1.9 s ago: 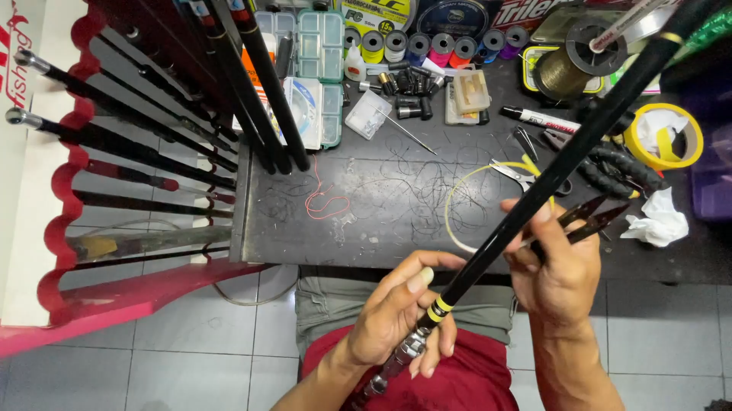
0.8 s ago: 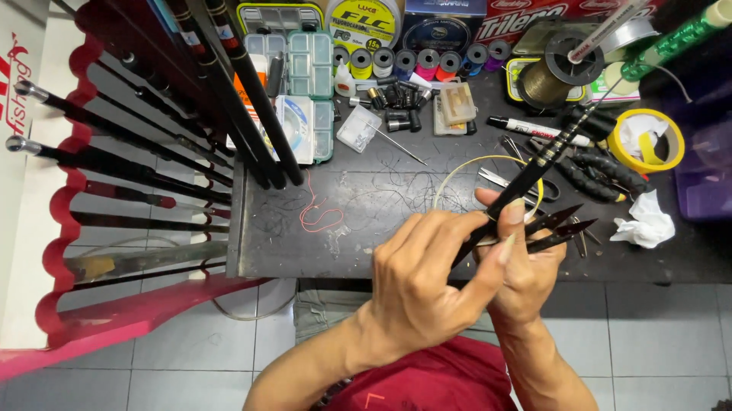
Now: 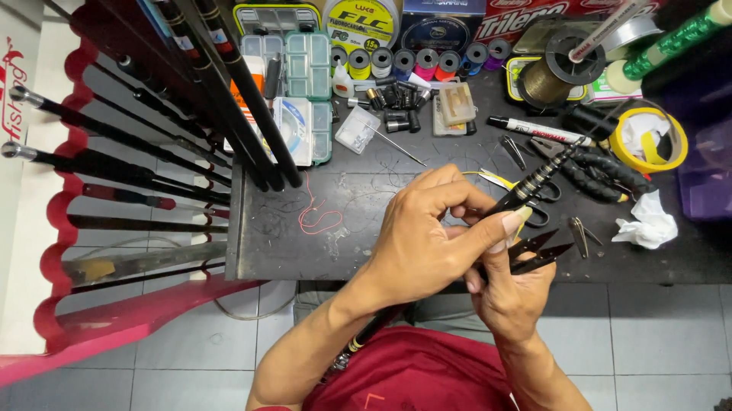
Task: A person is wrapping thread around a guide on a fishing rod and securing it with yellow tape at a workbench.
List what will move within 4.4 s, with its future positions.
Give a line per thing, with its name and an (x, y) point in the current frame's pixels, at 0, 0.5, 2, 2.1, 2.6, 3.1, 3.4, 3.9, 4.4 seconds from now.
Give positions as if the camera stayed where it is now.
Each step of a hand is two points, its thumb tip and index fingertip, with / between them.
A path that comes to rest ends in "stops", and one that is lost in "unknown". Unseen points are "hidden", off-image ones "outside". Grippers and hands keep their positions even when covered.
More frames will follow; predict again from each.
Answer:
black telescopic fishing rod: (504, 204) (453, 198) (458, 238) (458, 239) (473, 220) (464, 219) (429, 242) (417, 236) (423, 243)
strip of yellow tape: (492, 176) (529, 207) (485, 242) (485, 242) (486, 241) (479, 233) (488, 243) (491, 233) (487, 232)
black thread snips: (535, 252) (572, 243) (569, 279) (569, 279) (571, 278) (553, 258) (573, 266) (592, 256) (572, 241)
left hand: (512, 221)/(494, 226) (455, 218)/(444, 219) (452, 222)/(478, 249) (453, 224)/(477, 248) (460, 230)/(476, 250) (450, 224)/(468, 260) (429, 218)/(449, 260) (418, 205)/(435, 249) (424, 205)/(450, 254)
right hand: (490, 232)/(471, 260) (541, 228)/(519, 220) (507, 251)/(505, 252) (506, 250)/(503, 252) (507, 249)/(504, 252) (501, 233)/(506, 245) (525, 254)/(538, 265) (536, 240)/(550, 256) (522, 225)/(528, 242)

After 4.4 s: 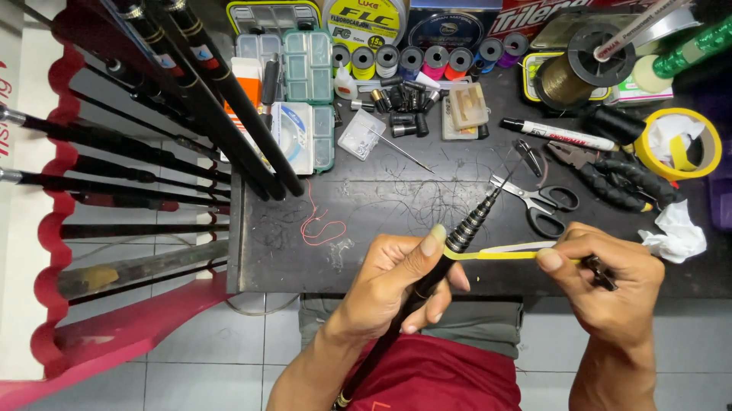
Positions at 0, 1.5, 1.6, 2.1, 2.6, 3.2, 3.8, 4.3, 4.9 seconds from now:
black telescopic fishing rod: (435, 274) (446, 285) (449, 292) (464, 287) (459, 278) (461, 298) (467, 278) (450, 306) (440, 297)
strip of yellow tape: (503, 256) (518, 284) (512, 285) (511, 287) (511, 286) (509, 282) (504, 286) (500, 259) (503, 301)
black thread snips: (598, 272) (631, 322) (624, 318) (619, 317) (627, 323) (605, 304) (579, 293) (564, 273) (595, 271)
left hand: (436, 234)/(464, 287) (467, 303)/(443, 290) (469, 310)/(460, 303) (464, 305)/(481, 311) (458, 298)/(470, 302) (478, 315)/(480, 307) (474, 295)/(471, 309) (493, 310)/(473, 275) (478, 296)/(473, 285)
right hand: (543, 251)/(548, 268) (560, 291)/(575, 316) (552, 287)/(565, 309) (548, 285)/(555, 304) (550, 290)/(562, 315) (539, 270)/(545, 295) (536, 272)/(524, 272) (529, 258)/(515, 251) (562, 319)/(550, 245)

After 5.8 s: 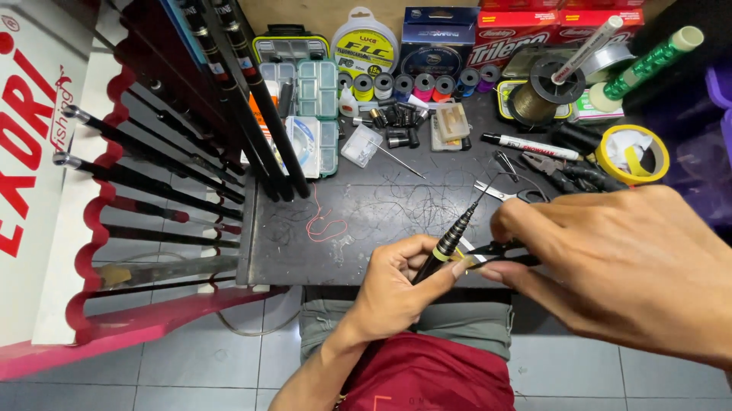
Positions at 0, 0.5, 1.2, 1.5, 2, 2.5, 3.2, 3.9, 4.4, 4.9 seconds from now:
black telescopic fishing rod: (429, 267) (417, 254) (439, 267) (440, 271) (448, 267) (444, 267) (424, 269) (410, 268) (409, 267) (436, 264)
strip of yellow tape: (470, 256) (467, 248) (467, 200) (476, 196) (504, 169) (490, 191) (524, 155) (481, 159) (487, 165) (489, 182)
black thread snips: (499, 252) (509, 275) (513, 243) (516, 242) (549, 218) (521, 240) (551, 209) (512, 216) (517, 228) (519, 252)
left hand: (461, 270)/(462, 255) (449, 258)/(439, 226) (462, 270)/(450, 260) (464, 278)/(452, 269) (443, 294)/(449, 252) (432, 303)/(425, 252) (306, 317)/(333, 325) (279, 329)/(300, 355) (290, 319)/(301, 330) (457, 286)/(442, 229)
right hand: (489, 273)/(522, 239) (466, 279)/(459, 289) (471, 246)/(480, 271) (473, 242)/(463, 244) (510, 218)/(489, 209) (480, 239)/(461, 227) (506, 203)/(488, 191) (462, 215)/(450, 206) (470, 223)/(456, 213) (475, 245)/(455, 223)

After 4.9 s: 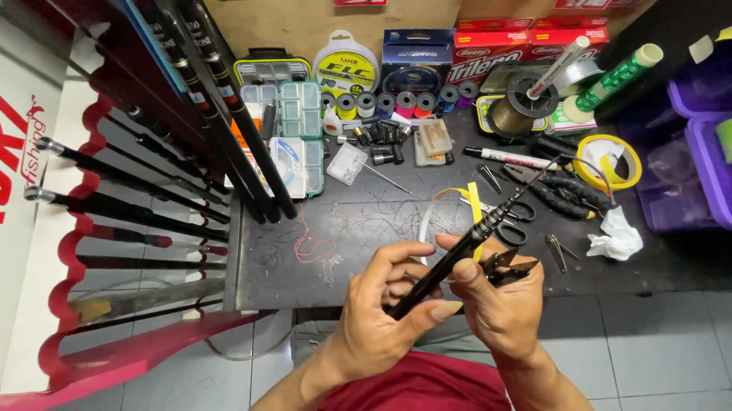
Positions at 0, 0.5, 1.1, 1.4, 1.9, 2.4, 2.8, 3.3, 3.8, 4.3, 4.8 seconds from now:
black telescopic fishing rod: (426, 285) (410, 250) (421, 260) (424, 268) (442, 240) (447, 233) (430, 226) (424, 256) (427, 258) (412, 255) (412, 253)
strip of yellow tape: (474, 201) (516, 224) (462, 257) (459, 255) (460, 253) (464, 252) (499, 267) (497, 253) (490, 253) (482, 253) (473, 246)
black thread snips: (507, 269) (561, 284) (548, 303) (544, 302) (541, 299) (542, 294) (628, 325) (602, 292) (587, 286) (594, 298) (570, 264)
left hand: (448, 309)/(430, 251) (417, 269)/(411, 236) (428, 267)/(419, 232) (431, 268)/(427, 239) (429, 268)/(434, 242) (430, 263)/(436, 241) (420, 254)/(418, 225) (431, 264)/(426, 230) (435, 275)/(433, 232) (420, 266)/(416, 230) (419, 269)/(414, 227)
right hand: (463, 265)/(443, 242) (519, 255)/(509, 223) (485, 269)/(472, 260) (480, 264)/(469, 258) (480, 263)/(468, 255) (481, 263)/(477, 264) (564, 314)/(558, 310) (543, 262)/(546, 274) (528, 255)/(539, 273) (527, 262)/(540, 283) (510, 241)/(523, 261)

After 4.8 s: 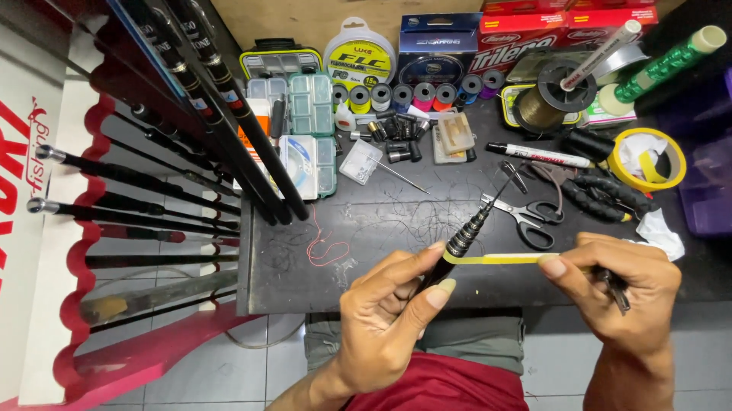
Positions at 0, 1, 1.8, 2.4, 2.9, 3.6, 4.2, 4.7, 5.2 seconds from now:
black telescopic fishing rod: (436, 274) (437, 275) (447, 278) (451, 286) (441, 276) (453, 291) (453, 255) (439, 290) (428, 287)
strip of yellow tape: (501, 260) (501, 261) (503, 268) (504, 276) (512, 286) (494, 268) (521, 309) (496, 276) (488, 275)
black thread snips: (613, 288) (604, 285) (610, 297) (609, 308) (639, 341) (582, 291) (653, 384) (561, 288) (573, 256)
left hand: (443, 291)/(438, 246) (452, 290)/(432, 279) (447, 294)/(451, 289) (459, 305)/(455, 288) (448, 293)/(449, 276) (445, 296)/(465, 304) (451, 274)/(451, 296) (475, 289)/(464, 270) (467, 284)/(462, 274)
right hand: (543, 258)/(558, 279) (543, 257)/(557, 278) (544, 265)/(556, 285) (542, 275)/(553, 295) (562, 303)/(600, 332) (524, 262)/(557, 296) (581, 360)/(596, 370) (521, 272)/(512, 289) (550, 308)/(536, 238)

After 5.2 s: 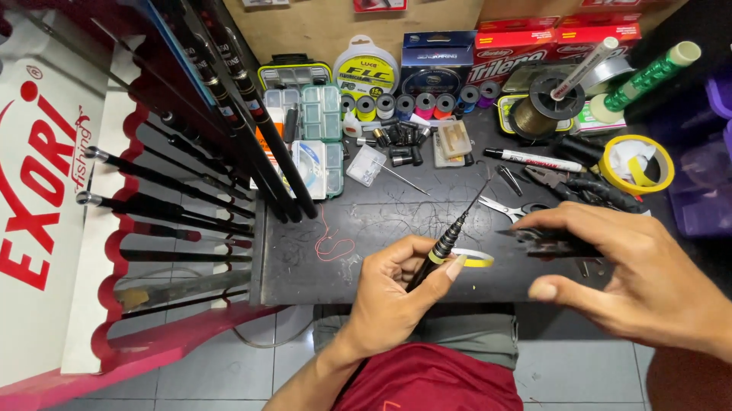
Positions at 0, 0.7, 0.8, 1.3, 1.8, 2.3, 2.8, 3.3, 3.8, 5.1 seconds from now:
black telescopic fishing rod: (423, 272) (432, 277) (433, 277) (421, 274) (433, 258) (437, 278) (442, 282) (436, 290) (450, 249) (451, 274)
strip of yellow tape: (477, 261) (468, 251) (468, 256) (473, 268) (495, 218) (498, 220) (532, 197) (521, 206) (526, 221) (475, 258)
black thread snips: (551, 243) (471, 263) (472, 262) (514, 275) (545, 239) (519, 246) (552, 224) (540, 239) (552, 257) (554, 280)
left hand: (458, 269)/(454, 261) (464, 275)/(460, 266) (467, 277)/(462, 271) (459, 275)/(456, 263) (440, 273)/(437, 256) (458, 283)/(446, 261) (425, 332)/(413, 312) (439, 325)/(444, 269) (457, 262)/(448, 269) (453, 244)/(478, 282)
right hand: (530, 289)/(520, 229) (474, 282)/(517, 272) (481, 282)/(526, 279) (481, 291)/(466, 267) (504, 243)/(485, 249) (465, 254)/(451, 248) (496, 227)/(492, 232) (482, 239)/(471, 236) (521, 245)/(521, 287) (487, 269)/(472, 279)

